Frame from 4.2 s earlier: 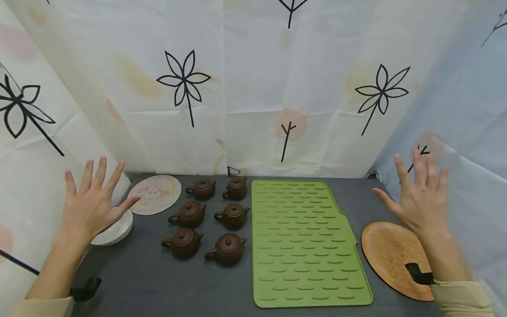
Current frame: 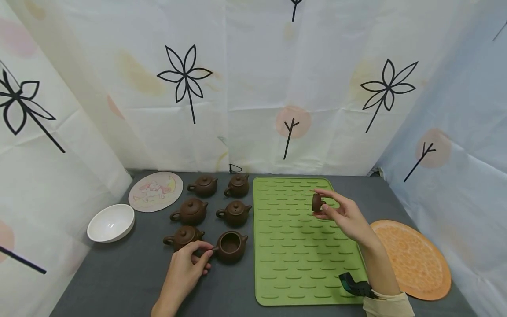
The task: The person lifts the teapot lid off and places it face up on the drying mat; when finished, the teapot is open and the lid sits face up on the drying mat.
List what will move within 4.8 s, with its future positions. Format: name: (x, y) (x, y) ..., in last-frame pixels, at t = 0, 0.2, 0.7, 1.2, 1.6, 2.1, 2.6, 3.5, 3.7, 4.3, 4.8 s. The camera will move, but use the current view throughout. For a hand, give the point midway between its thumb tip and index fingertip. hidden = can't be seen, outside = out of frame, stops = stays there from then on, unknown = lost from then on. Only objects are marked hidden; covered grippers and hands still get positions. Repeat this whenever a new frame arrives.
brown clay teapot lid: (317, 203) (327, 203) (339, 204) (341, 216) (338, 222) stops
left hand: (212, 252) (212, 252) (212, 253) (211, 252) (211, 253) (212, 253) (212, 253) (216, 234) (218, 225) (218, 213) (219, 212)
right hand: (318, 199) (328, 197) (338, 204) (342, 214) (339, 220) (339, 220) (345, 216) (307, 204) (289, 201) (235, 205) (231, 206)

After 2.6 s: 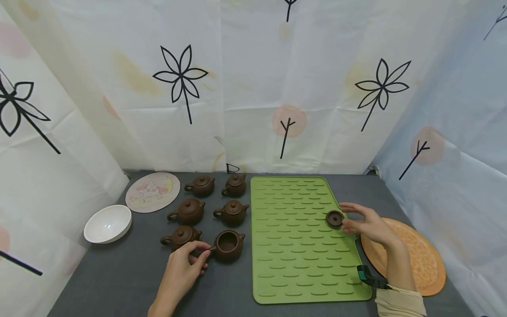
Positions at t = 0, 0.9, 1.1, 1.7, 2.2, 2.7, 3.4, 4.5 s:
brown clay teapot lid: (232, 207) (232, 207) (232, 207) (232, 207) (231, 208) (232, 207) (254, 198) (326, 194)
left hand: (209, 253) (214, 234) (215, 224) (215, 212) stops
right hand: (341, 214) (303, 203) (285, 200) (232, 204) (228, 206) (228, 205) (254, 197) (325, 193)

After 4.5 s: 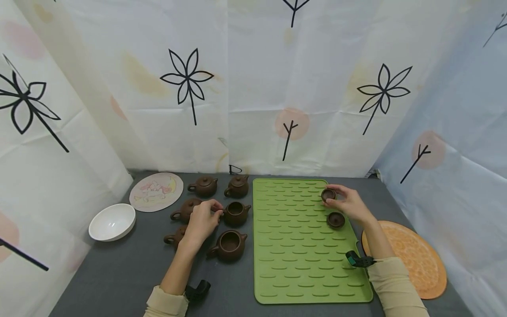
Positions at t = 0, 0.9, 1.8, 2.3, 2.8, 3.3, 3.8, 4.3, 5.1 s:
left hand: (221, 211) (221, 211) (221, 211) (218, 202) (221, 193) (224, 192) stops
right hand: (326, 194) (328, 202) (337, 196) (323, 184) (294, 181) (260, 180) (237, 177) (234, 179) (238, 175)

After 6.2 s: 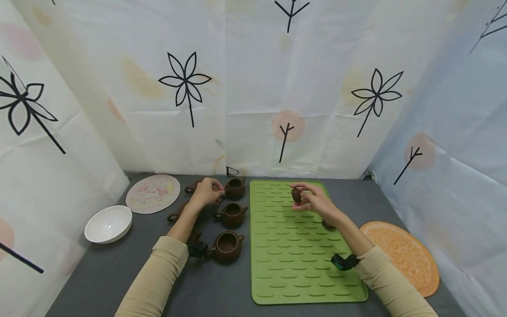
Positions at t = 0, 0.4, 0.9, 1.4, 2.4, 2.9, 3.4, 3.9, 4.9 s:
brown clay teapot lid: (297, 195) (310, 207) (313, 224) (315, 227) (315, 227) stops
left hand: (222, 193) (222, 193) (222, 192) (222, 193) (213, 191) (190, 200) (179, 214) (179, 222) (172, 215)
right hand: (296, 189) (306, 207) (314, 223) (314, 227) (314, 224) (308, 216) (267, 205) (213, 207) (183, 208)

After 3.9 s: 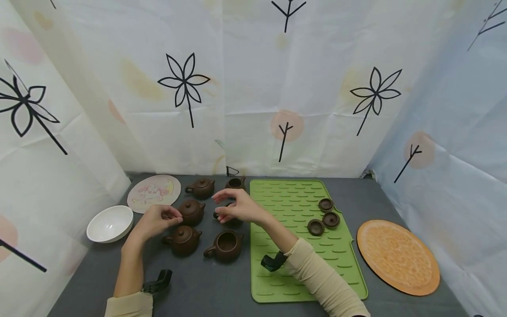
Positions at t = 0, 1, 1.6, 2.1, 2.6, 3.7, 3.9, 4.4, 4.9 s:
brown clay teapot lid: (190, 206) (190, 206) (188, 207) (190, 204) (210, 201) (287, 201) (294, 204) (304, 207) (298, 216)
left hand: (179, 221) (172, 215) (172, 215) (172, 215) (172, 215) (172, 215) (172, 215) (172, 217) (169, 227)
right hand: (212, 206) (183, 207) (183, 206) (187, 200) (210, 199) (288, 196) (296, 200) (305, 205) (299, 215)

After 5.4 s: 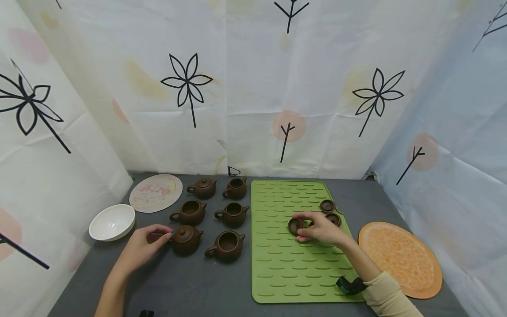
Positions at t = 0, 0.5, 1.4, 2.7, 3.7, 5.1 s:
brown clay teapot lid: (184, 233) (184, 233) (184, 233) (183, 234) (209, 229) (299, 203)
right hand: (295, 225) (296, 225) (241, 220) (176, 235) (206, 229) (297, 197)

